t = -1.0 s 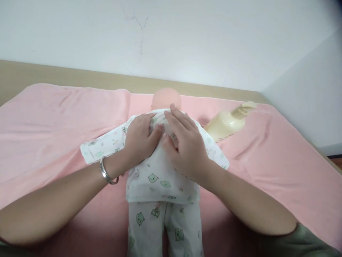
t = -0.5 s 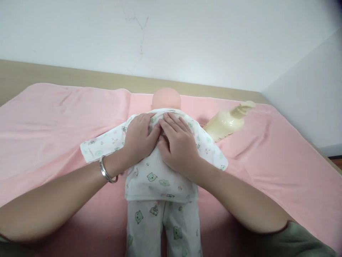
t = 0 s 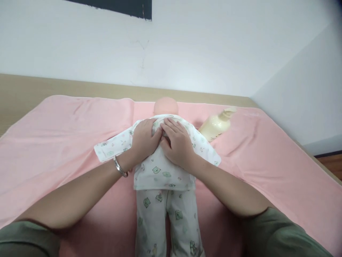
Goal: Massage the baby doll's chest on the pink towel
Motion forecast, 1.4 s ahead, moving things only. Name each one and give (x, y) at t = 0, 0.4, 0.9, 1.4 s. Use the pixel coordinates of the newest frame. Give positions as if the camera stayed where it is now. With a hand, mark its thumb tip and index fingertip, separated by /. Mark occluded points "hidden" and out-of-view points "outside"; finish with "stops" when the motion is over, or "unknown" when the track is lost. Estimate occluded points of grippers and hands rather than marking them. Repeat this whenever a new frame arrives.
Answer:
left hand: (159, 126)/(159, 128) (159, 127)/(160, 126) (161, 125)/(163, 125) (203, 94)/(215, 103)
right hand: (163, 137)/(157, 126) (163, 136)/(158, 125) (164, 133)/(159, 135) (220, 99)/(215, 84)

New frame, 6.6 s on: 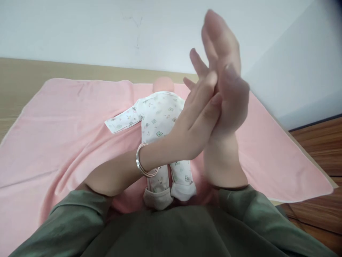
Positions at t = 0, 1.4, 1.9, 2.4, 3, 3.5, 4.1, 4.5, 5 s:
right hand: (210, 71)/(191, 23) (227, 63)/(219, 17) (161, 78)/(152, 36) (163, 96)/(153, 89) (167, 103)/(158, 99) (162, 108)/(157, 99) (158, 116)/(160, 103) (162, 107)/(156, 100) (168, 105)/(169, 104)

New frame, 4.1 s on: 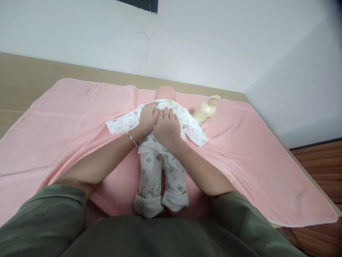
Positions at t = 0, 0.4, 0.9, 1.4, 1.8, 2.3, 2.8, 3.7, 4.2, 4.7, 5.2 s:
left hand: (157, 109)/(161, 105) (157, 109)/(161, 104) (159, 111)/(162, 107) (162, 116)/(159, 118) (161, 119)/(163, 124) (163, 115)/(160, 119) (162, 113)/(160, 118) (162, 111)/(159, 115) (162, 111)/(160, 111) (163, 111)/(158, 114) (163, 112)/(157, 115)
right hand: (158, 122)/(161, 110) (163, 114)/(158, 107) (169, 112)/(170, 111) (169, 113)/(170, 115) (168, 113)/(170, 116) (170, 113)/(171, 114) (167, 117)/(169, 118) (165, 116)/(164, 117) (167, 112)/(170, 109) (167, 112)/(171, 113) (167, 113)/(171, 114)

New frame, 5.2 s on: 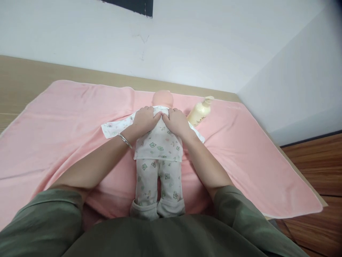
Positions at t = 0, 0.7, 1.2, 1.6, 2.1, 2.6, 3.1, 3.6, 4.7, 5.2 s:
right hand: (164, 113)/(168, 114) (163, 113)/(167, 114) (164, 113)/(167, 115) (165, 113)/(167, 116) (165, 119)/(163, 122) (166, 114)/(166, 110) (166, 114)/(167, 109) (165, 112)/(169, 109) (165, 114)/(166, 118) (164, 117)/(167, 118)

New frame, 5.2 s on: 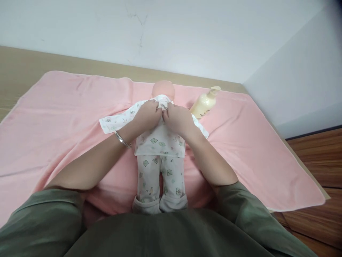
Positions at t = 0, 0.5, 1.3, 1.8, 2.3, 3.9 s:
left hand: (158, 109)/(159, 114) (161, 116)/(161, 118) (159, 108)/(158, 108) (160, 112)/(161, 115) (158, 109)/(161, 110) (158, 106)/(161, 103)
right hand: (165, 110)/(168, 112) (167, 106)/(168, 106) (164, 111)/(167, 114) (167, 107)/(169, 106) (164, 112)/(167, 112) (175, 99)/(167, 90)

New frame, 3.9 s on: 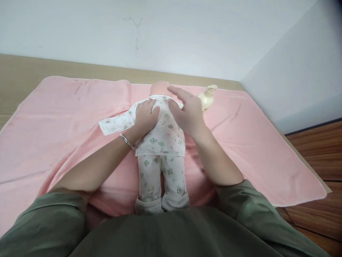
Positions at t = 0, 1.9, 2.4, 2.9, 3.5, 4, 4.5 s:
left hand: (157, 107)/(160, 104) (155, 108)/(159, 105) (155, 108)/(156, 101) (197, 104)/(198, 102) (197, 85)/(207, 88) (192, 74)/(204, 80) (160, 64)/(177, 70)
right hand: (173, 100)/(164, 91) (164, 112)/(158, 100) (160, 116)/(150, 120) (216, 84)/(204, 76) (201, 85)/(199, 79) (204, 83)/(196, 90) (207, 86)/(201, 88)

